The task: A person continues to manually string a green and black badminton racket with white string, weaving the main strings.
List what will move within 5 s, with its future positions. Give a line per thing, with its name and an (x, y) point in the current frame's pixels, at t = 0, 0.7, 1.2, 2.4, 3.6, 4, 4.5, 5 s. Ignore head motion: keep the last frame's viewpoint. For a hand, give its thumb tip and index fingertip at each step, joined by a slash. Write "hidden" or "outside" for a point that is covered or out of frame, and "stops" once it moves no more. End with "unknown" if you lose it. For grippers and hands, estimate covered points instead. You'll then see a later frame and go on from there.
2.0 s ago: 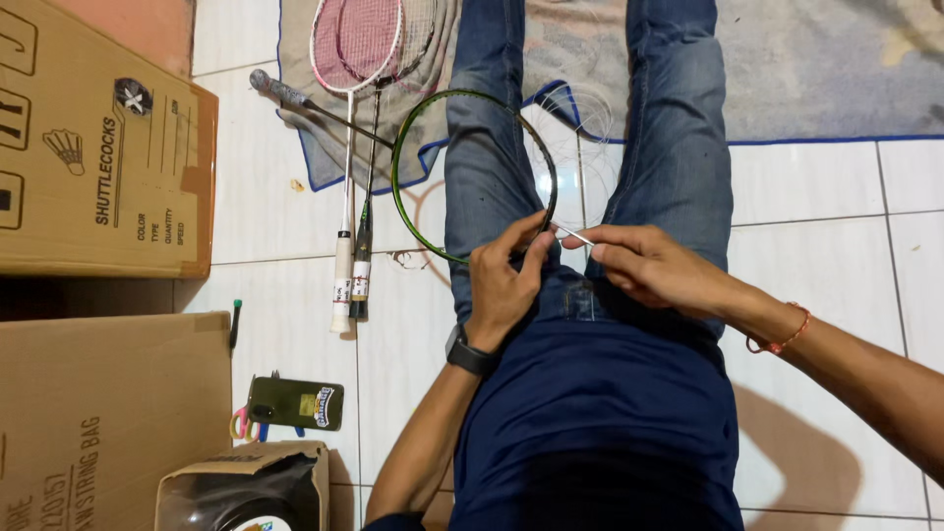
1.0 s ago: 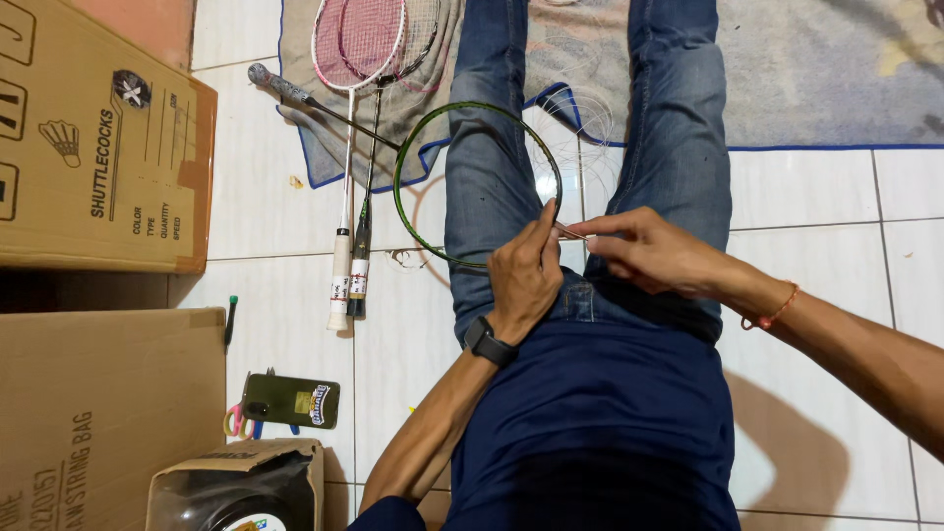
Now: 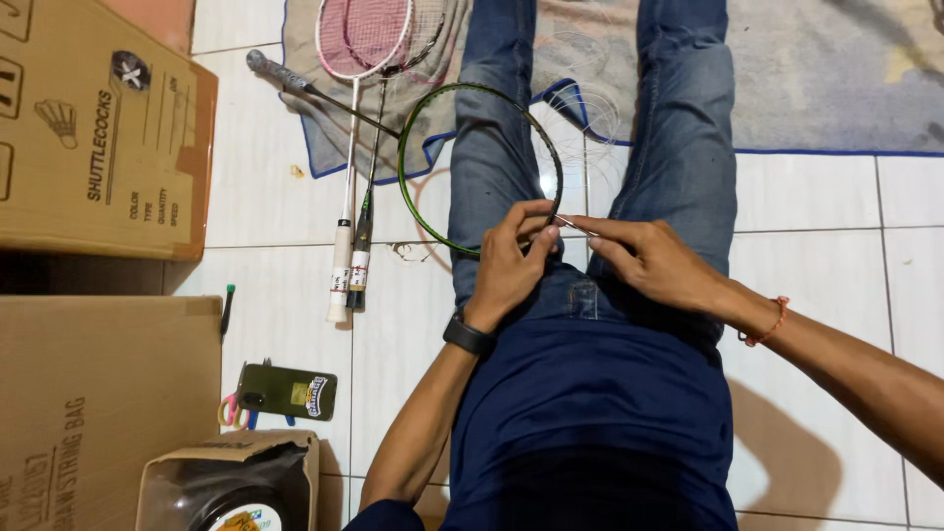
green and black badminton racket: (403, 137) (399, 135) (402, 140) (396, 159) stops
stringing awl with black handle: (597, 236) (597, 236) (601, 235) (622, 277) (615, 254) (610, 247) stops
left hand: (554, 230)/(555, 205) (540, 212)/(549, 204) (552, 212)/(557, 216) (570, 259)/(559, 204) (572, 250)/(576, 211) (566, 246)/(573, 208) (551, 240)/(564, 204) (563, 237)/(563, 223)
right hand: (585, 239)/(559, 217) (598, 237)/(570, 220) (600, 237)/(574, 223) (619, 279)/(582, 265) (615, 259)/(589, 247) (612, 251)/(593, 244) (609, 247)/(587, 233) (610, 251)/(586, 236)

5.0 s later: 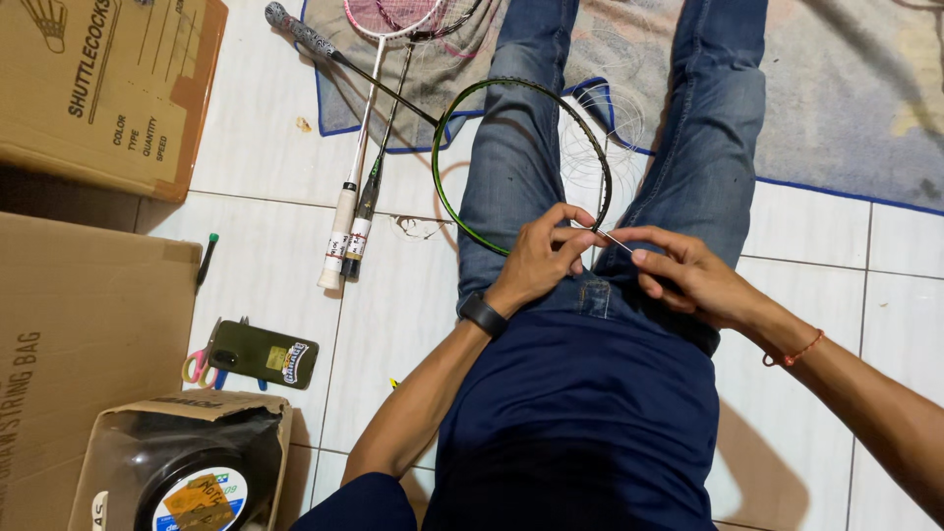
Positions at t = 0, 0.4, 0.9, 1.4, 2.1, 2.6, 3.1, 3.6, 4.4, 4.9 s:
green and black badminton racket: (440, 125) (437, 126) (436, 127) (437, 128) (436, 128) (431, 127) (424, 119) (427, 110) (439, 121) (428, 122)
stringing awl with black handle: (634, 254) (634, 253) (635, 253) (628, 248) (637, 253) (631, 249) (644, 272) (643, 268) (638, 262) (622, 251)
right hand: (637, 255)/(612, 236) (636, 255)/(611, 234) (635, 257)/(610, 234) (649, 253)/(614, 230) (637, 258)/(614, 232) (651, 257)/(616, 233) (646, 276)/(612, 239) (642, 272)/(607, 236) (642, 266)/(613, 254) (626, 253)/(604, 243)

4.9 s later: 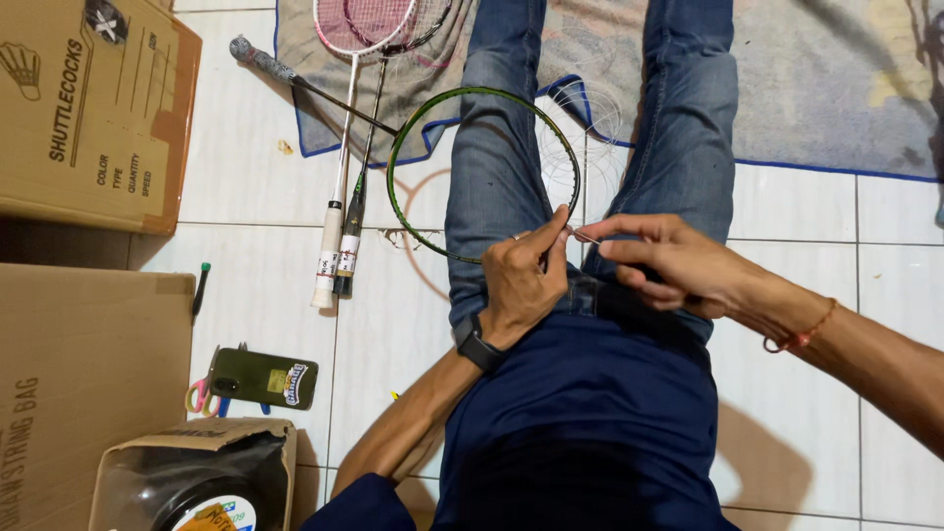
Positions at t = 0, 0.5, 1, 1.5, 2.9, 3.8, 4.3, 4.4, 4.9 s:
green and black badminton racket: (400, 136) (393, 144) (397, 163) (373, 159) (369, 143) (372, 145) (378, 153) (369, 148) (370, 146)
stringing awl with black handle: (602, 246) (609, 245) (629, 276) (664, 281) (652, 296) (620, 268) (588, 260) hidden hidden
left hand: (559, 233)/(567, 207) (560, 239)/(566, 205) (581, 268)/(570, 232) (564, 269)/(557, 234) (563, 260)/(549, 205) (559, 247)/(560, 193) (549, 251)/(556, 203) (542, 246)/(545, 197) (540, 236)/(543, 187)
right hand: (606, 248)/(584, 240) (611, 250)/(582, 232) (631, 277)/(604, 274) (660, 290)/(628, 264) (650, 309)/(608, 254) (620, 272)/(575, 253) (621, 291)/(578, 242) (624, 282)/(573, 231) (622, 272)/(570, 222)

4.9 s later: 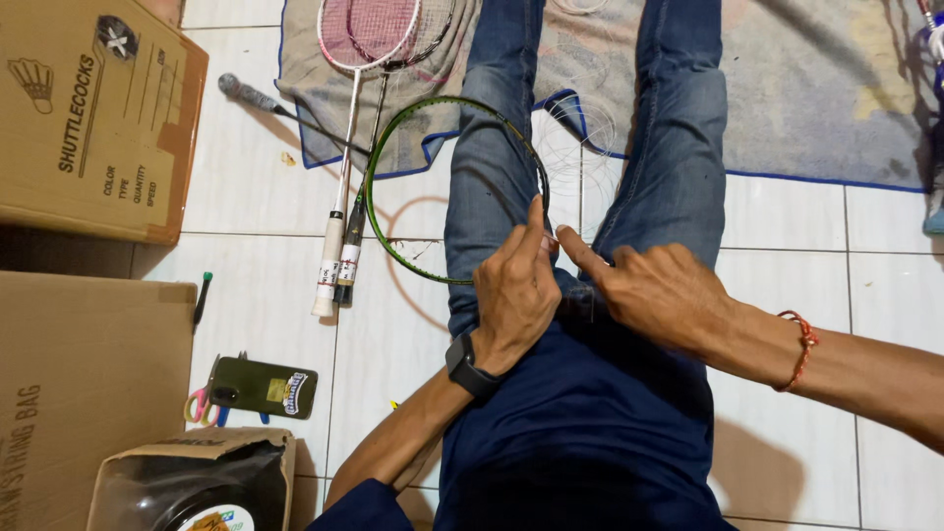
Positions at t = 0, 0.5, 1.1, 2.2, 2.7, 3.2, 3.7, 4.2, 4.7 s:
green and black badminton racket: (372, 156) (367, 166) (374, 170) (374, 167) (377, 139) (347, 133) (357, 127) (376, 120) (332, 92)
stringing awl with black handle: hidden hidden (571, 264) (575, 256) (613, 217) (753, 187) (752, 200) stops
white racket string: (578, 148) (578, 148) (578, 148) (578, 148) (578, 148) (578, 148) (578, 148) (627, 171) hidden
left hand: (536, 243)/(539, 195) (526, 257)/(530, 204) (539, 253)/(550, 208) (546, 245)/(545, 207) (570, 201)/(562, 191) (503, 185)/(509, 183) (502, 184)/(501, 187) (597, 173)/(592, 124) (536, 102)/(545, 138)
right hand: (616, 277)/(565, 229) (599, 271)/(553, 236) (604, 261)/(579, 258) (596, 266)/(579, 257) (630, 214)/(635, 252) (746, 175)/(738, 189) (649, 181)/(652, 166) (637, 146)/(634, 178) unknown

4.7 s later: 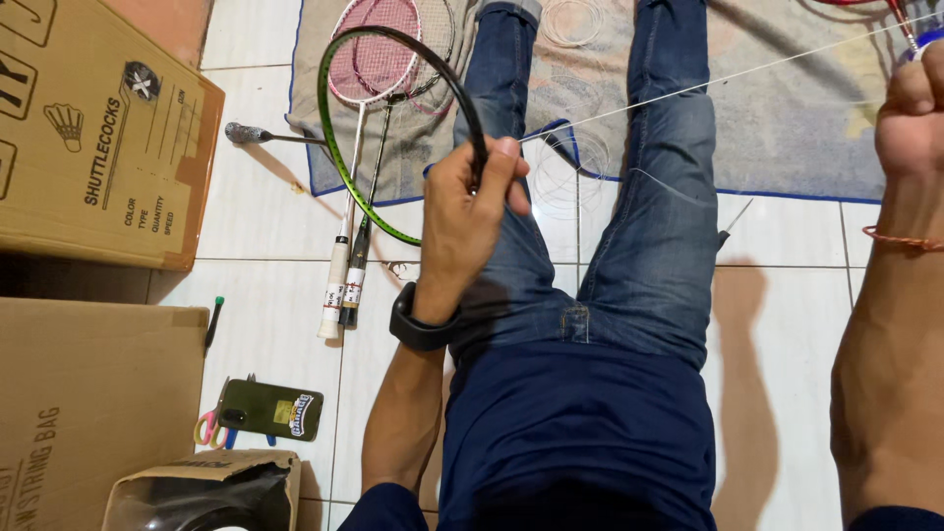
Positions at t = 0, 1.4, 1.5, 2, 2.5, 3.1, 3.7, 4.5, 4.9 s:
green and black badminton racket: (329, 142) (336, 179) (358, 185) (347, 182) (343, 184) (341, 185) (343, 189) (363, 193) (375, 199)
white racket string: hidden (573, 197) (570, 203) (569, 215) (560, 236) (538, 253) (533, 250) (555, 246) (567, 254)
left hand: (513, 146)/(525, 177) (528, 238)/(535, 256) (546, 246)/(546, 266) (544, 248)/(544, 270) (521, 255)/(530, 218) (506, 272)/(504, 227) (502, 269)/(510, 230) (537, 267)/(536, 245) (553, 271)/(553, 245)

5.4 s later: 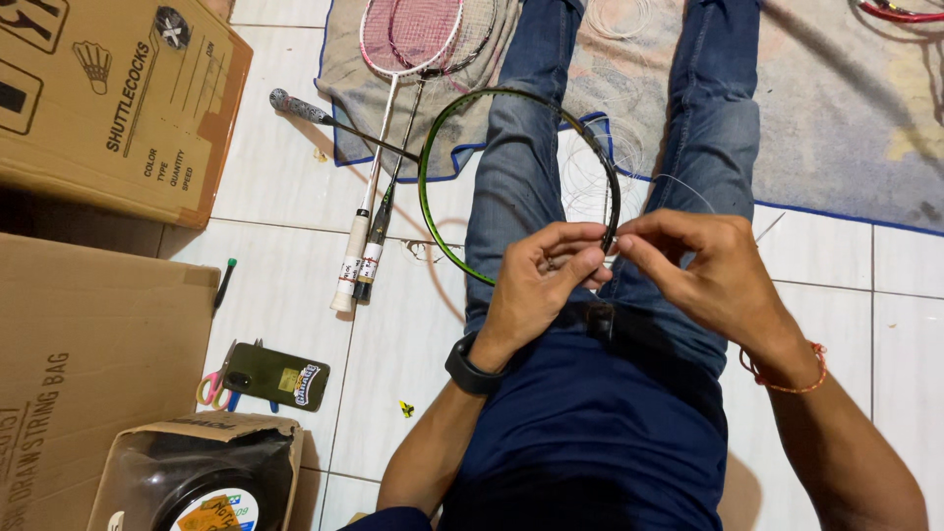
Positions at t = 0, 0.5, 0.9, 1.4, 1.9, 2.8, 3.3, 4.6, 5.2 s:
green and black badminton racket: (422, 161) (426, 134) (466, 107) (550, 95) (622, 298) (571, 340) (549, 297) (564, 317) (560, 321)
white racket string: (617, 236) (662, 208) (696, 143) (644, 186) (668, 196) stops
left hand: (600, 254)/(604, 231) (625, 215)/(636, 185) (688, 138)/(692, 97) (546, 94)/(533, 110) (604, 292)/(611, 297) (612, 151)/(620, 113) (544, 116)/(564, 95) (668, 75)/(690, 48) (664, 79)/(687, 61)
right hand: (621, 243)/(619, 244) (668, 228)/(666, 218) (676, 159)/(666, 146) (902, 47)/(866, 39) (921, 32)/(878, 4) (803, 70)/(771, 90) (723, 139)/(717, 118) (762, 131)/(769, 104) (759, 129)/(767, 103)

